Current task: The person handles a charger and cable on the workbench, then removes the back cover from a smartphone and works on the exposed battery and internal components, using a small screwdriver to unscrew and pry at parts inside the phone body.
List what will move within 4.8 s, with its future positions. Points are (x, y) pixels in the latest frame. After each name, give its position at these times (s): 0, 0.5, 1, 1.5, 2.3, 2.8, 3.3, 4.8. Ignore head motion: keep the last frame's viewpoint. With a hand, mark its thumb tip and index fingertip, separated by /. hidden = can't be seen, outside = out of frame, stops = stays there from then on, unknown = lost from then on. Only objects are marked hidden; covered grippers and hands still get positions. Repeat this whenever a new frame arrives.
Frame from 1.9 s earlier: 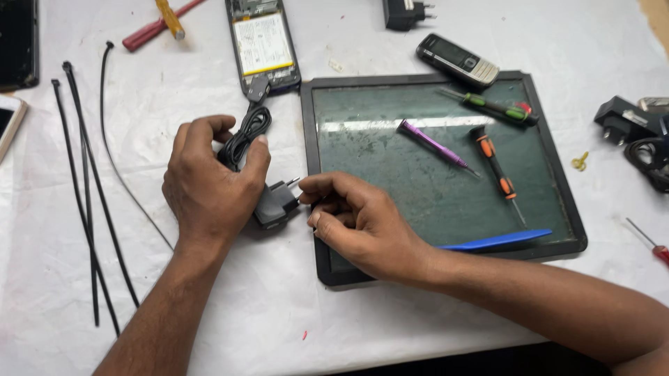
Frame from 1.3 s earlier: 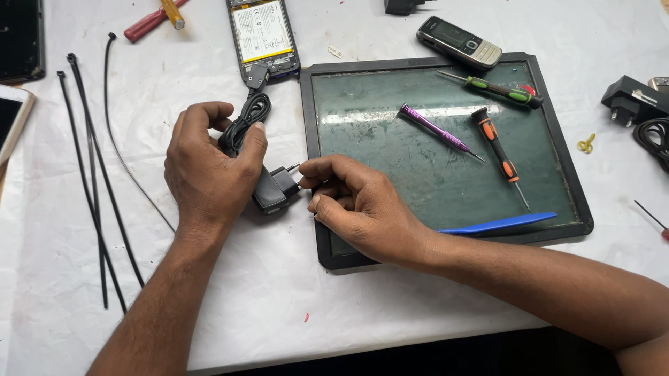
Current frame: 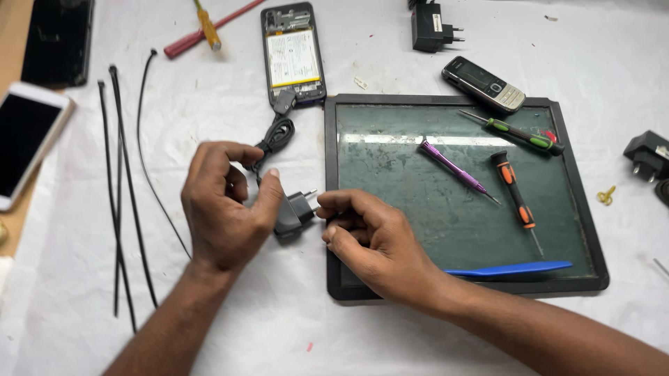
black charger with bundled cable: (287, 212) (284, 204) (203, 176) (197, 171) stops
smartphone with exposed battery: (293, 56) (293, 56) (293, 56) (301, 40) (326, 104) (363, 158) (365, 163) (382, 181)
purple screwdriver: (456, 170) (456, 170) (456, 170) (456, 170) (456, 170) (475, 134) (489, 114) (489, 114)
orange and black screwdriver: (515, 196) (515, 196) (515, 196) (515, 196) (515, 196) (557, 143) stops
blue toothbrush: (502, 269) (502, 269) (502, 269) (502, 269) (528, 255) (579, 173) (570, 158) (570, 158)
left hand: (274, 174)/(258, 159) (270, 154)/(246, 140) (158, 137)/(135, 123) (323, 50)/(249, 21) (334, 113)/(327, 118) (370, 176)/(366, 149) (360, 176)/(371, 162) (339, 159)/(329, 114)
right hand: (331, 233)/(321, 203) (333, 227)/(321, 199) (334, 226)/(322, 199) (336, 228)/(324, 201) (410, 284)/(405, 243) (471, 186)/(474, 156) (414, 183)/(393, 191) (426, 177)/(406, 198)

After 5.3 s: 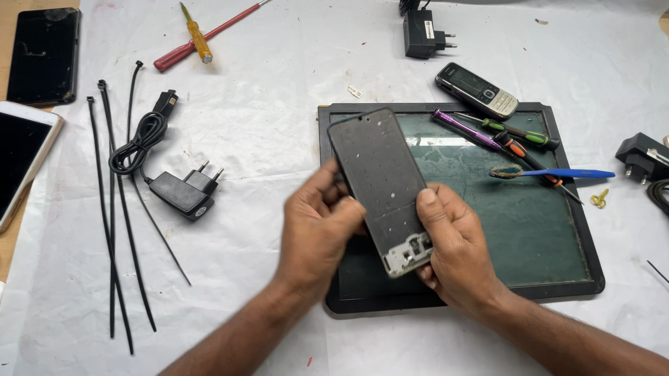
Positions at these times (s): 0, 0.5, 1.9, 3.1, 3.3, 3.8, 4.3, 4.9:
smartphone with exposed battery: (383, 191) (402, 176) (422, 155) (413, 173) (409, 177) (403, 170) (386, 158) (388, 169)
left hand: (360, 201)/(353, 151) (394, 239)/(403, 180) (375, 199)/(387, 179) (339, 185)/(366, 174) (341, 190)/(364, 176) (342, 202)/(347, 146) (314, 177)/(307, 122) (370, 209)/(375, 162)
right hand: (426, 192)/(405, 211) (446, 183)/(424, 206) (459, 148)/(432, 149) (460, 131)/(448, 133) (451, 135)/(437, 140) (456, 136)/(439, 144) (446, 149)/(422, 156) (422, 165)/(393, 178)

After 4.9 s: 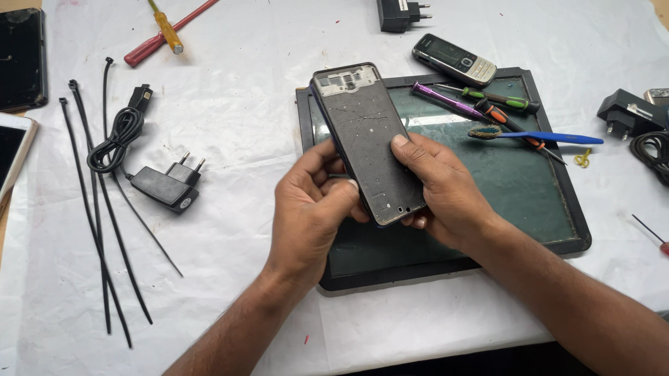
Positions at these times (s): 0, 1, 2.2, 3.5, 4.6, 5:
smartphone with exposed battery: (369, 143) (393, 133) (414, 122) (404, 177) (362, 170) (372, 191)
left hand: (353, 184)/(356, 138) (363, 205)/(356, 142) (380, 185)/(374, 135) (374, 175)/(393, 161) (354, 172)/(350, 158) (315, 203)/(313, 145)
right hand: (402, 137)/(376, 153) (421, 140)/(394, 154) (440, 136)/(402, 140) (418, 153)/(417, 197) (372, 233)/(400, 152) (403, 240)/(407, 159)

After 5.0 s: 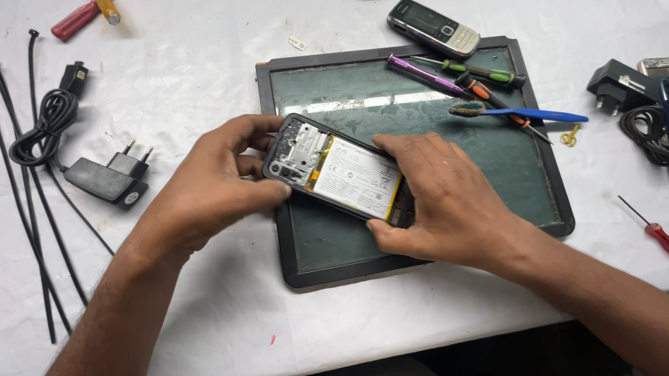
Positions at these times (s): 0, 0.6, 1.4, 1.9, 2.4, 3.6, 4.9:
smartphone with exposed battery: (345, 173) (372, 184) (366, 192) (371, 196) (368, 190) (380, 193) (383, 197)
left hand: (282, 188)/(281, 124) (319, 217)/(300, 146) (310, 239)/(312, 125) (306, 233)/(307, 120) (301, 239)/(308, 121) (311, 233)/(308, 128) (312, 227)/(312, 146)
right hand: (379, 225)/(381, 137) (405, 232)/(398, 151) (359, 249)/(328, 199) (355, 227)/(347, 171) (353, 235)/(357, 218) (448, 192)/(430, 166) (440, 211)/(418, 159)

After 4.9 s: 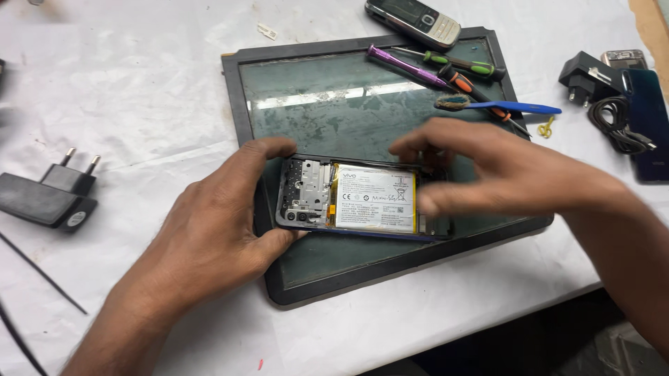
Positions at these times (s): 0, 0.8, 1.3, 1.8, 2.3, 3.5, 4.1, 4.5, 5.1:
black and blue phone rim frame: (366, 197) (371, 194) (374, 192) (375, 180) (311, 62) (284, 63) stops
left hand: (291, 234)/(286, 145) (296, 242)/(302, 202) (298, 238)/(303, 206) (302, 223)/(280, 124) (246, 190)/(242, 160) (309, 245)/(295, 137) (310, 248)/(296, 138) (307, 246)/(293, 139) (308, 243)/(289, 138)
right hand: (426, 211)/(399, 156) (339, 171)/(356, 159) (334, 159)/(340, 153) (336, 153)/(344, 148) (291, 25)/(301, 19) (392, 186)/(356, 165) (377, 224)/(348, 184) (379, 240)/(365, 194) (431, 232)/(395, 210)

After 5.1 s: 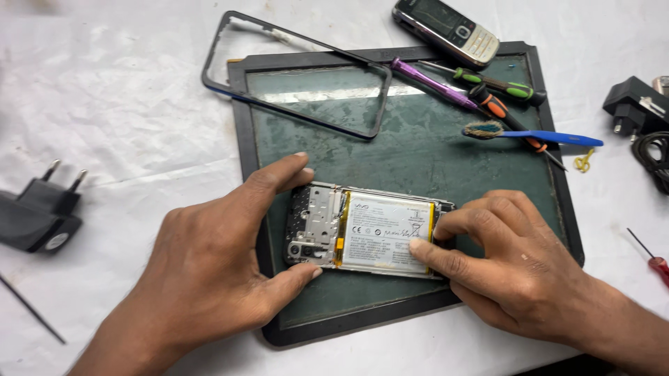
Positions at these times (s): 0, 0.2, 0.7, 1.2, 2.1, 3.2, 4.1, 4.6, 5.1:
purple screwdriver: (435, 85) (435, 85) (435, 85) (435, 85) (431, 80) (428, 200) (404, 171) (396, 173) (385, 175)
blue toothbrush: (533, 135) (533, 135) (533, 135) (533, 135) (600, 170) (528, 131) stops
left hand: (309, 274)/(296, 159) (307, 273)/(299, 157) (313, 273)/(303, 156) (314, 282)/(298, 167) (310, 286)/(300, 162) (302, 279)/(303, 155) (298, 276)/(300, 152) (299, 276)/(301, 154) (314, 223)/(313, 142)
right hand: (445, 268)/(407, 245) (408, 281)/(375, 259) (390, 273)/(356, 252) (399, 285)/(381, 201) (439, 96)/(444, 70) (413, 217)/(422, 183) (390, 184)/(400, 155) (386, 187)/(398, 159) (369, 193)/(372, 166)

